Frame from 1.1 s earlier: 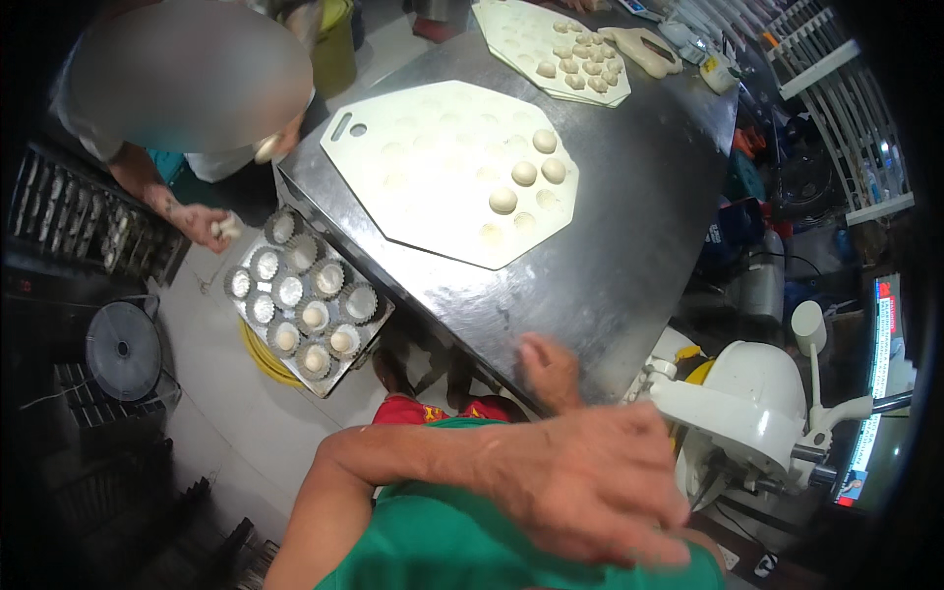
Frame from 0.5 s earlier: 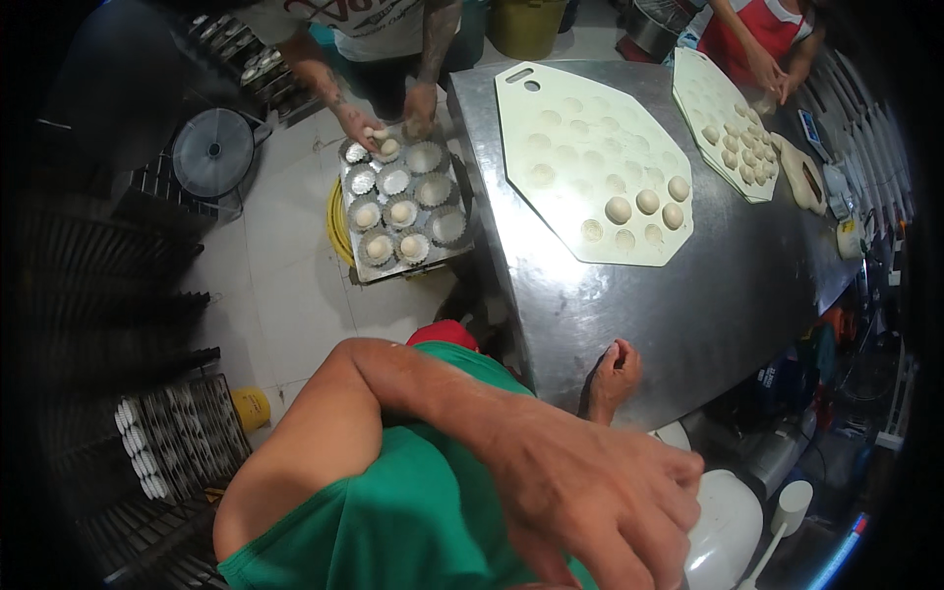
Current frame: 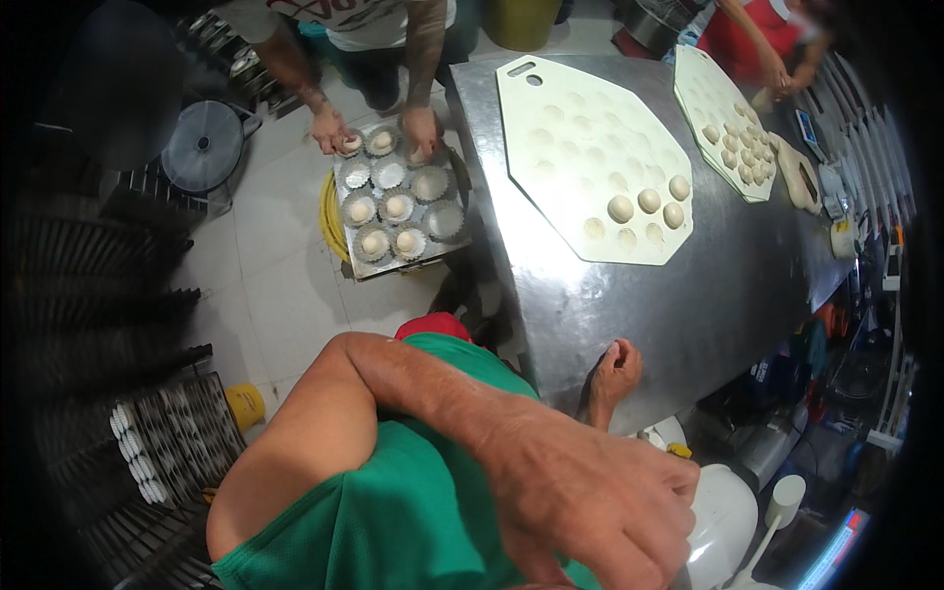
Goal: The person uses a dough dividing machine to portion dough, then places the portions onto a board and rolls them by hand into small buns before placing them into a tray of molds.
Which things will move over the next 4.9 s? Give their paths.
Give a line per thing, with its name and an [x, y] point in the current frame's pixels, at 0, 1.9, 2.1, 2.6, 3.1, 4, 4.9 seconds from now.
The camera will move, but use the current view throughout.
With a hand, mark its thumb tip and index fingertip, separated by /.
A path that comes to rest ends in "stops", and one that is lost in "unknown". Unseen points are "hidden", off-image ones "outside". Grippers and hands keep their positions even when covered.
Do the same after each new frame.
cream octagonal dimpled plate: [596, 159] [596, 159] [596, 159] [596, 159] [596, 159] [596, 159] [643, 224]
round dough ball: [649, 201] [649, 201] [649, 201] [646, 204] [513, 127] [483, 106] [475, 104]
round dough ball: [674, 215] [674, 215] [674, 215] [667, 216] [590, 216] hidden [487, 132]
left hand: outside/[603, 583] [622, 348]/[636, 328] [633, 243]/[636, 215] [646, 213]/[640, 190] [524, 137]/[518, 120] [479, 128]/[484, 100] [566, 144]/[563, 131]
right hand: [616, 347]/[619, 343] [619, 335]/[623, 331] [649, 293]/[652, 290] [661, 217]/[669, 225] [587, 223]/[603, 217] [467, 165]/[486, 124] [613, 324]/[646, 312]

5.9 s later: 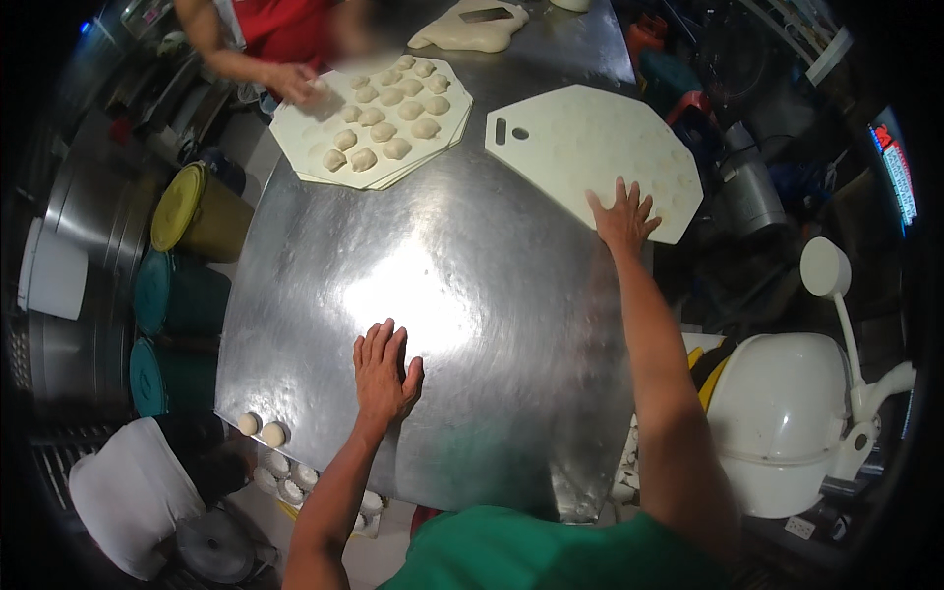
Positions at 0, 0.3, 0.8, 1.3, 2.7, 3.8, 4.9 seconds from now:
cream octagonal dimpled plate: [599, 159] [599, 139] [611, 138] stops
left hand: [415, 361]/[400, 332] [415, 364]/[400, 335] [427, 356]/[410, 322] [394, 414]/[385, 381] [388, 409]/[380, 379] stops
right hand: [589, 195]/[623, 180] [592, 173]/[614, 157] [539, 370]/[557, 338] [548, 449]/[573, 417] [548, 441]/[574, 409] stops

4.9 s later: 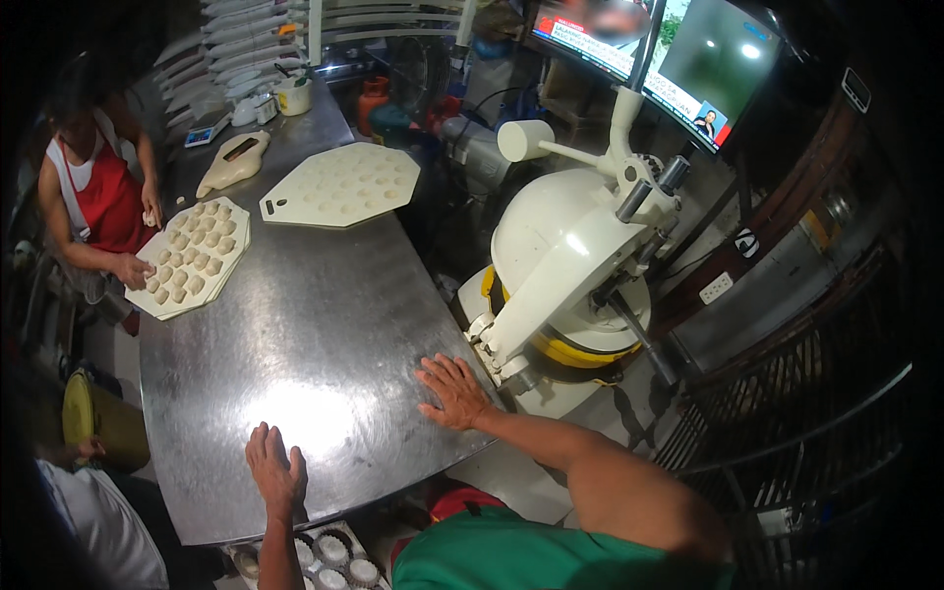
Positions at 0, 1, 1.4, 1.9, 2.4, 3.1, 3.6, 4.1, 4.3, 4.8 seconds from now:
cream octagonal plate with dough portions: [190, 257] [190, 257] [190, 257] [190, 257] [190, 257] [190, 257] [190, 257] [250, 360] [268, 362] [260, 395]
left hand: [290, 455]/[271, 433] [302, 442]/[282, 424] [295, 454]/[276, 432] [292, 455]/[273, 434] [292, 455]/[272, 432] [300, 449]/[278, 429] [266, 452]/[248, 445] [172, 386]/[165, 375] [182, 369]/[176, 366] [188, 469]/[188, 469]
right hand: [422, 407]/[419, 370] [435, 403]/[430, 369] [428, 407]/[426, 370] [426, 408]/[424, 372] [426, 408]/[423, 372] [435, 404]/[428, 370] [439, 397]/[431, 365] [443, 398]/[433, 367] [445, 403]/[436, 370] [441, 392]/[441, 360]

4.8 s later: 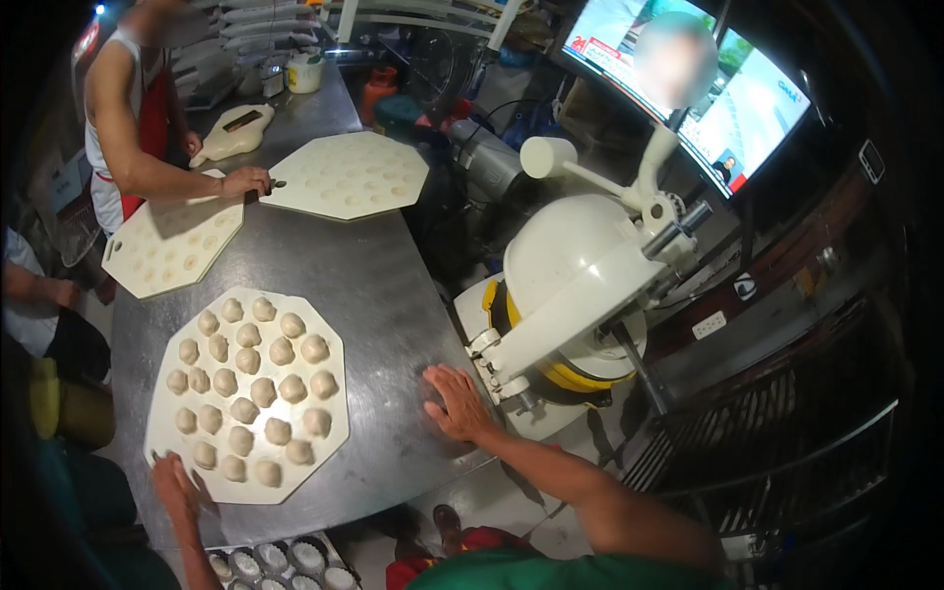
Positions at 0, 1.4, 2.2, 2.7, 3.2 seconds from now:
cream octagonal plate with dough portions: [251, 394] [462, 487] [580, 466] [581, 403] [569, 405]
left hand: [178, 463]/[177, 462] [338, 557]/[367, 534] [491, 476]/[509, 468] [528, 419]/[531, 422] [509, 390]/[506, 400]
right hand: [429, 407]/[431, 375] [609, 457]/[591, 470] [663, 495]/[654, 508] [633, 427]/[628, 435] [612, 406]/[602, 414]

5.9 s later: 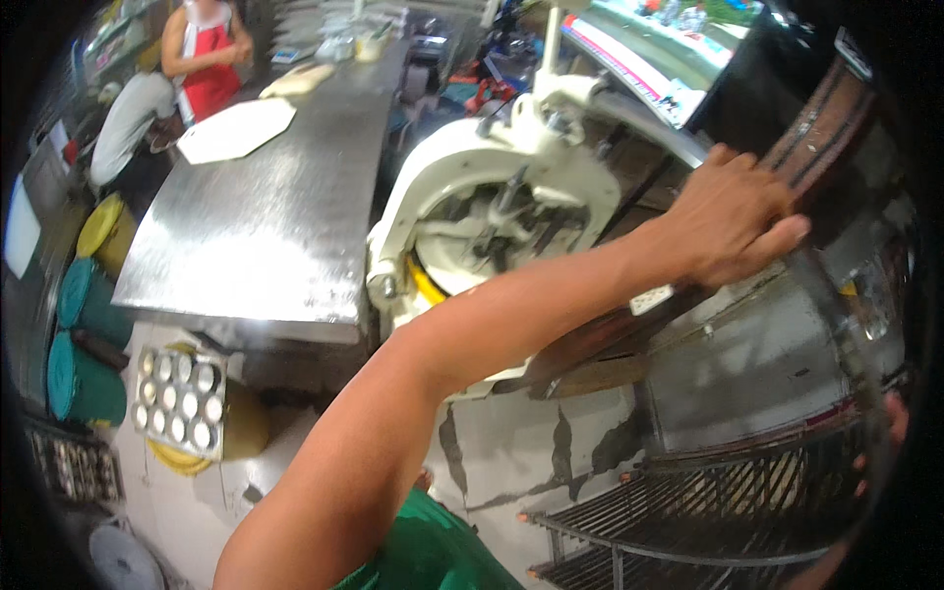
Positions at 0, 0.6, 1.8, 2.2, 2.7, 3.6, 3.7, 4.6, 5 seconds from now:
long chrome press lever: [811, 273] [665, 327] [559, 337] [507, 339] [536, 344] [707, 338] [709, 337] [715, 356] [711, 363]
short gray release lever: hidden [497, 296] [514, 305] stops
machine lever with red knob: hidden hidden hidden [401, 380] [359, 395] [367, 405] stops
left hand: [796, 233]/[769, 228] [523, 388]/[531, 365] [450, 361]/[444, 356] [404, 391]/[399, 390] [364, 402]/[362, 401] stops
right hand: [827, 499]/[852, 446] [637, 549]/[650, 543] [546, 509]/[555, 512] [530, 509]/[538, 510] [533, 498]/[536, 498] [566, 528]/[576, 524] [569, 526]/[579, 521] [578, 535]/[593, 519] [579, 531]/[586, 524]

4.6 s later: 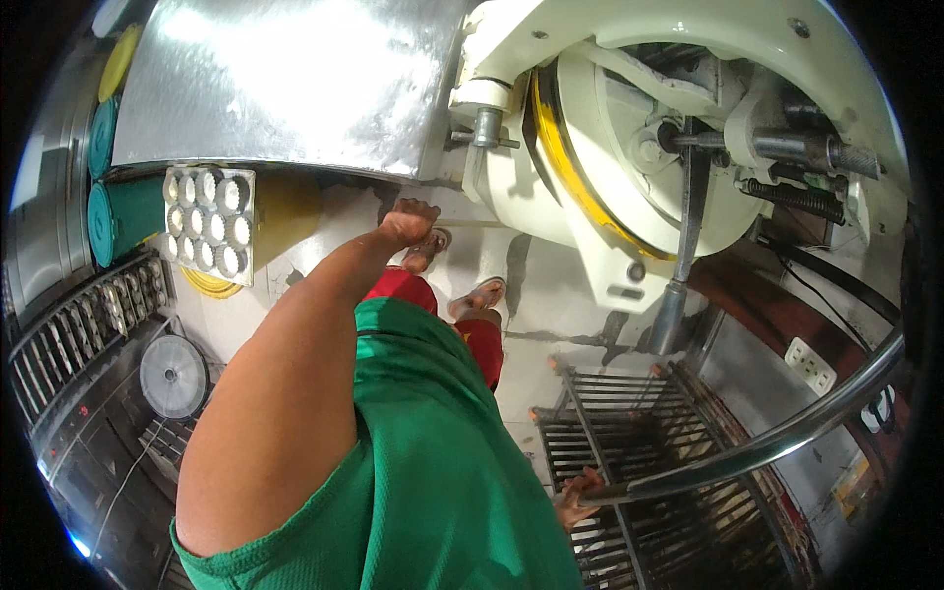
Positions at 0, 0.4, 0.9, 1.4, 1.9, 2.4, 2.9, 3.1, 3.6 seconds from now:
long chrome press lever: [789, 438] [781, 441] [780, 444] [776, 446] [771, 445] [776, 431] [751, 317] [728, 314] [741, 358]
machine lever with red knob: [437, 223] [436, 223] [436, 222] [437, 221] [438, 221] [435, 219] [432, 213] [446, 205] hidden
left hand: [426, 229]/[431, 216] [426, 228]/[428, 217] [429, 233]/[427, 217] [433, 238]/[428, 216] [433, 237]/[428, 216] [436, 232]/[431, 213] [437, 214]/[420, 196] [455, 209]/[434, 198] [534, 235]/[529, 212]
right hand: [573, 482]/[594, 474] [576, 481]/[586, 474] [574, 480]/[593, 474] [573, 483]/[591, 476] [573, 481]/[586, 473] [570, 479]/[580, 472] [553, 472]/[567, 463] [553, 469]/[568, 460] [565, 500]/[560, 494]

